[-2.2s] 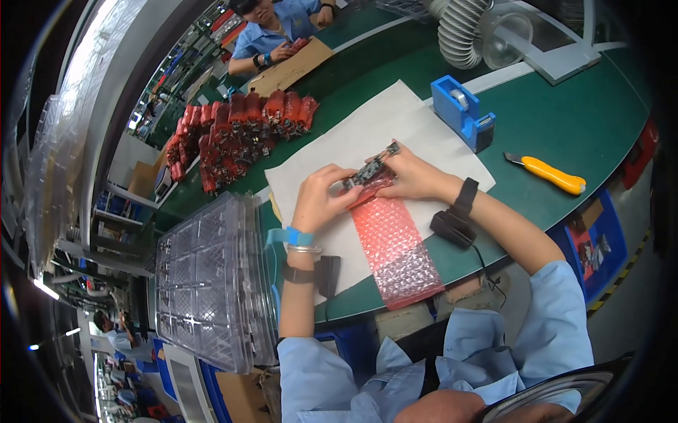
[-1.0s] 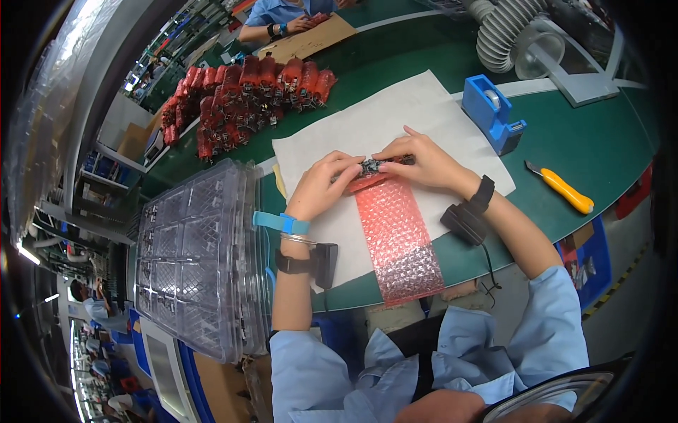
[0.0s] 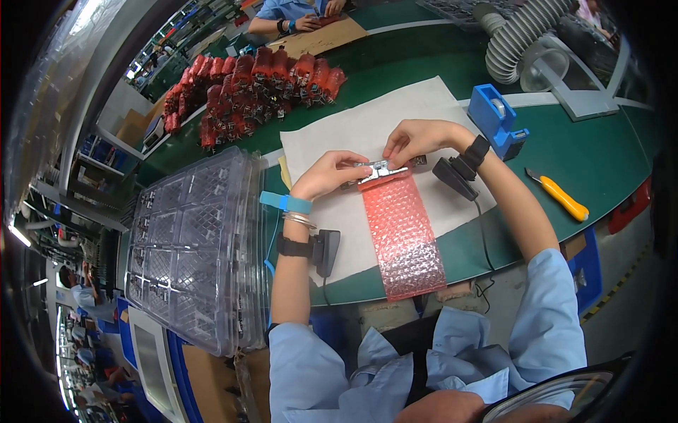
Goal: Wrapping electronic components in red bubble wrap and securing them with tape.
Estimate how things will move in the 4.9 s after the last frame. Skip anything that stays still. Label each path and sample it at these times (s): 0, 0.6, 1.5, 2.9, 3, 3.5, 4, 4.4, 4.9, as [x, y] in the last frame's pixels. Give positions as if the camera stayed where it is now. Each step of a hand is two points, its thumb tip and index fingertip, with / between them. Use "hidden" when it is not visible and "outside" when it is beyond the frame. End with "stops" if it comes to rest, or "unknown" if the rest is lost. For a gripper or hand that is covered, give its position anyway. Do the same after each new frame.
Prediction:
circuit board component: [380, 169] [382, 181] [395, 209] [374, 143] [370, 144] [373, 147] [370, 143] [375, 150] [372, 145]
red bubble wrap strip: [403, 235] [403, 240] [390, 260] [398, 223] stops
yellow utility knife: [559, 196] [559, 196] [559, 196] [559, 196] [559, 196] [551, 191] [540, 181] [532, 186] [405, 159]
left hand: [369, 172]/[369, 166] [382, 204]/[375, 174] [383, 226]/[381, 206] [362, 170]/[360, 151] [360, 176]/[357, 154] [365, 184]/[363, 156] [365, 182]/[362, 153] [370, 190]/[367, 160] [366, 186]/[362, 154]
right hand: [394, 169]/[387, 158] [405, 192]/[394, 170] [410, 227]/[404, 210] [408, 269]/[395, 224] [441, 246]/[427, 214] [555, 202]/[559, 182] [549, 189]/[546, 182] [528, 193]/[534, 182] [420, 168]/[419, 152]

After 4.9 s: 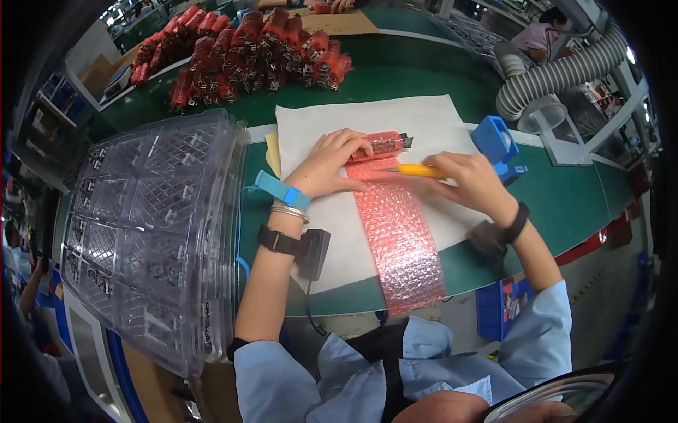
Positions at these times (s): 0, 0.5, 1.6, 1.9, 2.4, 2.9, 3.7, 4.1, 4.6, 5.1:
circuit board component: [378, 146] [377, 145] [381, 143] [376, 145] [367, 137] [342, 87] [381, 139] [388, 141] stops
red bubble wrap strip: [398, 237] [398, 237] [398, 237] [394, 241] [387, 240] [396, 219] stops
yellow utility knife: [418, 170] [386, 159] [460, 159] [469, 171] stops
piece of clear tape: hidden hidden hidden hidden hidden hidden [507, 136] [505, 149] [514, 171] [508, 170]
left hand: [360, 188]/[365, 153] [362, 197]/[370, 152] [370, 176]/[366, 149] [371, 156]/[363, 132] [364, 158]/[358, 128] [358, 102]/[352, 80] [384, 117]/[386, 119] [393, 120]/[394, 122] stops
right hand: [429, 182]/[432, 166] [403, 168]/[399, 153] [461, 174]/[464, 155] [371, 220]/[371, 184] [362, 232]/[358, 188] [367, 228]/[361, 185] [507, 139]/[508, 143] [508, 155]/[512, 163] [525, 173]/[521, 178] [515, 175]/[506, 175]

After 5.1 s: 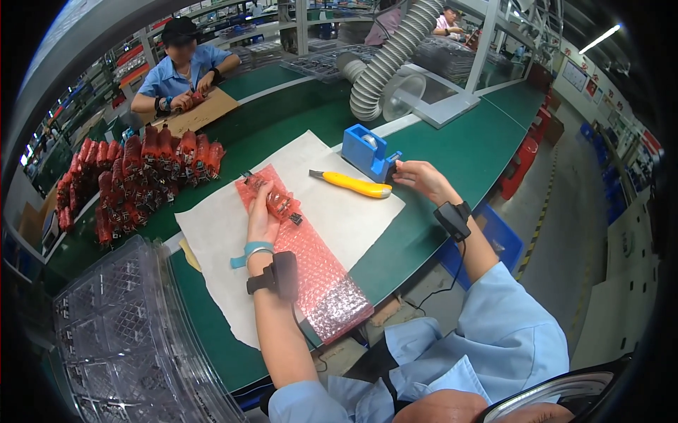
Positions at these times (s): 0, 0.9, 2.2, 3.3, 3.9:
circuit board component: [273, 199] [264, 197] [274, 202] [279, 207] [289, 214]
piece of clear tape: [390, 160] [311, 168] [274, 183] [275, 189] hidden
left hand: [268, 181]/[272, 180] [252, 183]/[271, 178] [262, 189]/[281, 183] [269, 185]/[290, 191] [282, 182]/[298, 199]
right hand: [398, 160]/[392, 165] [326, 182]/[324, 177] [282, 195]/[272, 167] [280, 181]/[275, 179] [281, 197]/[280, 189]

